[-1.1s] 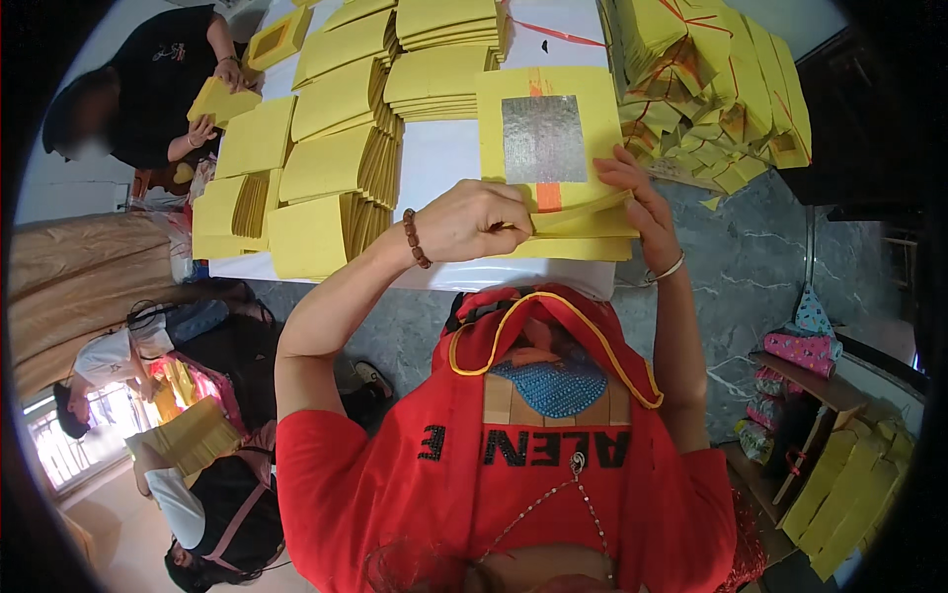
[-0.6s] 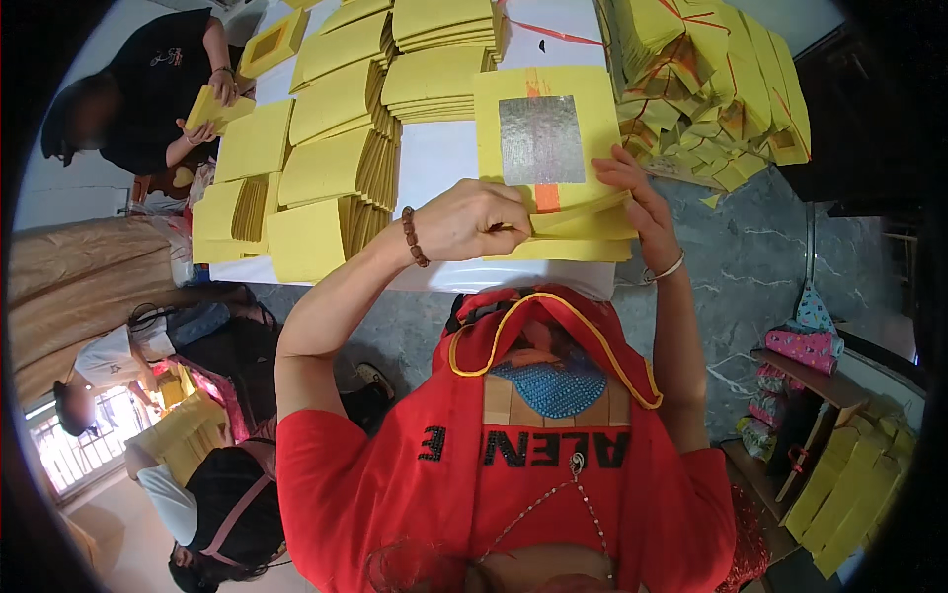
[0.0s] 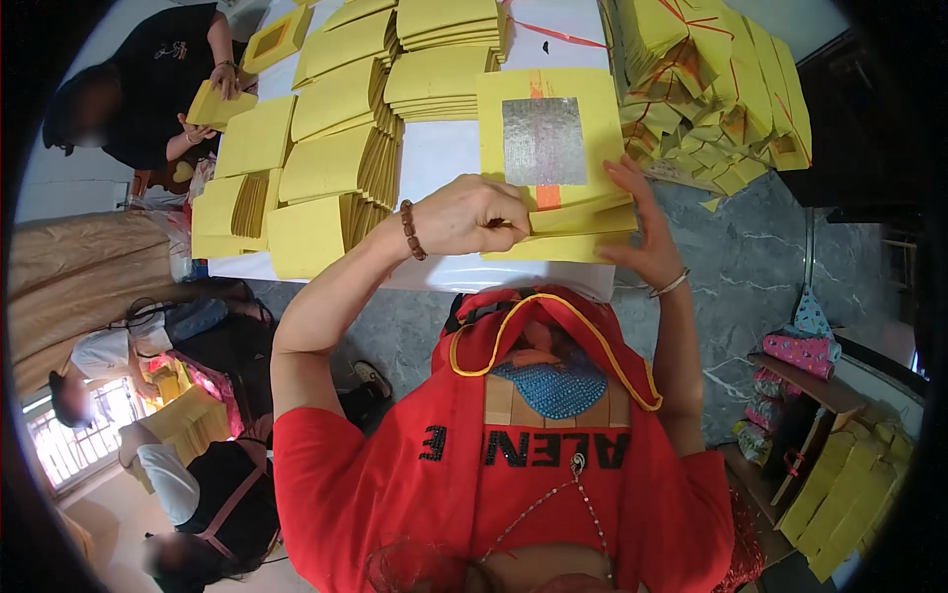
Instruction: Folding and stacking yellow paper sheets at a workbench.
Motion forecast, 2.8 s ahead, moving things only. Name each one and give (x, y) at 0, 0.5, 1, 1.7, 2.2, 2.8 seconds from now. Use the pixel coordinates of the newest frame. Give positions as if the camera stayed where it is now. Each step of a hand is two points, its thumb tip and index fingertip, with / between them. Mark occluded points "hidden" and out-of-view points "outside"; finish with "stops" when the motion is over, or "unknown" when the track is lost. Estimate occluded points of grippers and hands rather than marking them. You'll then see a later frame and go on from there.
thin bunch of yellow paper sheets with silver foil square and orange stripe: (548, 148) (546, 146) (550, 151) (551, 147) (586, 106) (559, 125)
left hand: (511, 238)/(513, 235) (508, 231)/(509, 229) (505, 256)/(531, 197) (496, 211)/(524, 170) (474, 130)/(396, 42) (482, 115)/(477, 96)
right hand: (602, 242)/(608, 175) (608, 254)/(615, 165) (604, 221)/(606, 196) (626, 186)/(657, 137) (686, 198)/(663, 127) (655, 187)/(676, 104)

